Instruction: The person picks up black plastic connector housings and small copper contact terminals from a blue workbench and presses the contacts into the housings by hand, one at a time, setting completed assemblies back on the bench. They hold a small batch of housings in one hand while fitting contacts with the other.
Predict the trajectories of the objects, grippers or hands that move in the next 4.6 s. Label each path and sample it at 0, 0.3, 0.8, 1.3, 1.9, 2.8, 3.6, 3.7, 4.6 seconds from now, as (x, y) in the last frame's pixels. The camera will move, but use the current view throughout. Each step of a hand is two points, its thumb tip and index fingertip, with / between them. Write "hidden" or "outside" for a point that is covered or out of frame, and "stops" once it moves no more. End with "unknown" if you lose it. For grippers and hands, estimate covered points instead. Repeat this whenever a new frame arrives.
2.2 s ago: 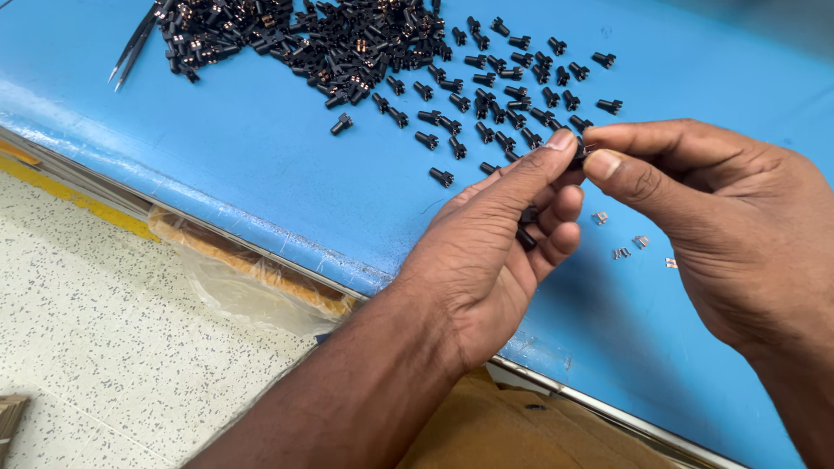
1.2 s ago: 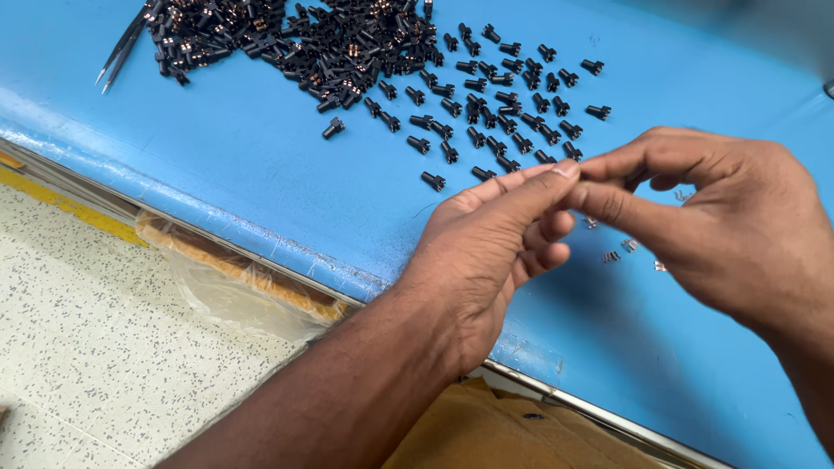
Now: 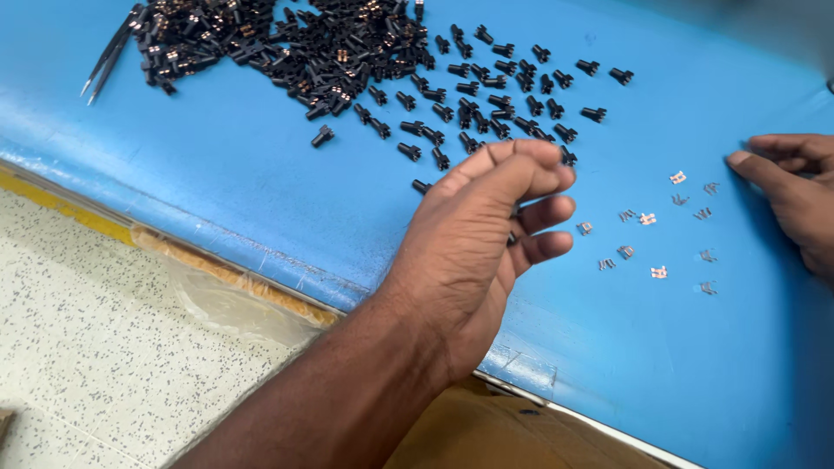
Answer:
black connector housing: hidden hidden (593, 166) (520, 202) (554, 162) (578, 188) (608, 95) stops
black connector housing: (511, 238) (533, 229) (584, 208) (521, 214) (514, 231) hidden hidden (532, 236) (593, 223)
left hand: (551, 165)/(550, 157) (652, 122)/(620, 87) (670, 109)/(657, 77) (523, 166)/(531, 160) (548, 135)/(552, 131) (561, 175)/(554, 174) (562, 230)/(537, 214) (554, 245)/(539, 230) (596, 238)/(588, 229)
right hand: (740, 160)/(754, 150) (752, 153)/(765, 150) (766, 161)/(786, 156) (771, 170)/(793, 159) (685, 162)/(719, 131) (590, 205)/(607, 171) (701, 102)/(703, 104) (707, 135)/(709, 135) (678, 164)/(684, 146)

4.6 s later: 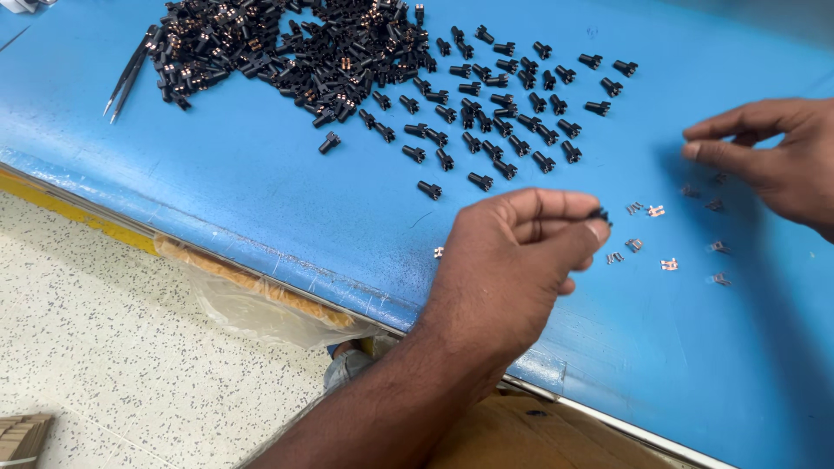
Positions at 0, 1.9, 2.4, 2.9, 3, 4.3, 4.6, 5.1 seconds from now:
bunch of black connector housings: hidden hidden hidden hidden hidden (587, 274) (564, 273) (549, 297)
black connector housing: hidden hidden hidden hidden hidden hidden (623, 212) (645, 214)
copper contact terminal: (718, 177) (718, 177) (718, 177) (718, 177) (718, 177) (725, 179) (733, 167) (661, 210)
right hand: (690, 153)/(695, 134) (798, 255)/(806, 271) (805, 254)/(814, 271) (801, 254)/(815, 269) (797, 255)/(812, 268) (727, 190)/(737, 171) (731, 175)/(732, 168) (669, 220)/(653, 199)

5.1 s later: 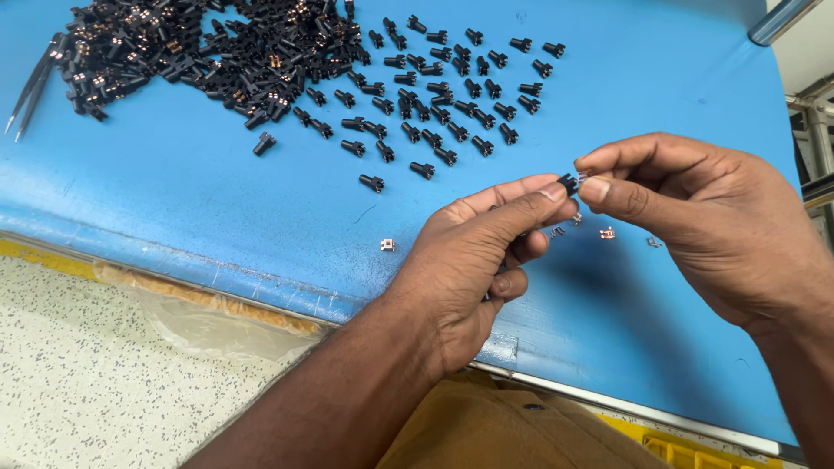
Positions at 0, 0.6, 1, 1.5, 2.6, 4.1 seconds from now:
bunch of black connector housings: (496, 276) (495, 258) (494, 246) (492, 230) (488, 255) (494, 253)
black connector housing: (568, 184) (574, 212) (567, 206) (558, 89) stops
black connector housing: hidden hidden hidden (516, 178) hidden (539, 119)
copper contact terminal: (581, 179) (581, 208) hidden hidden hidden hidden
copper contact terminal: (643, 172) (643, 172) (643, 172) (643, 172) (609, 142) hidden
left hand: (554, 193)/(559, 190) (561, 222)/(557, 218) (557, 226)/(547, 221) (501, 153)/(524, 174) (523, 169)/(530, 173) (502, 197)/(528, 203)
right hand: (600, 190)/(585, 172) (601, 217)/(581, 208) (596, 207)/(582, 197) (583, 95)/(589, 85) (627, 143)/(633, 136) (546, 125)/(551, 111)

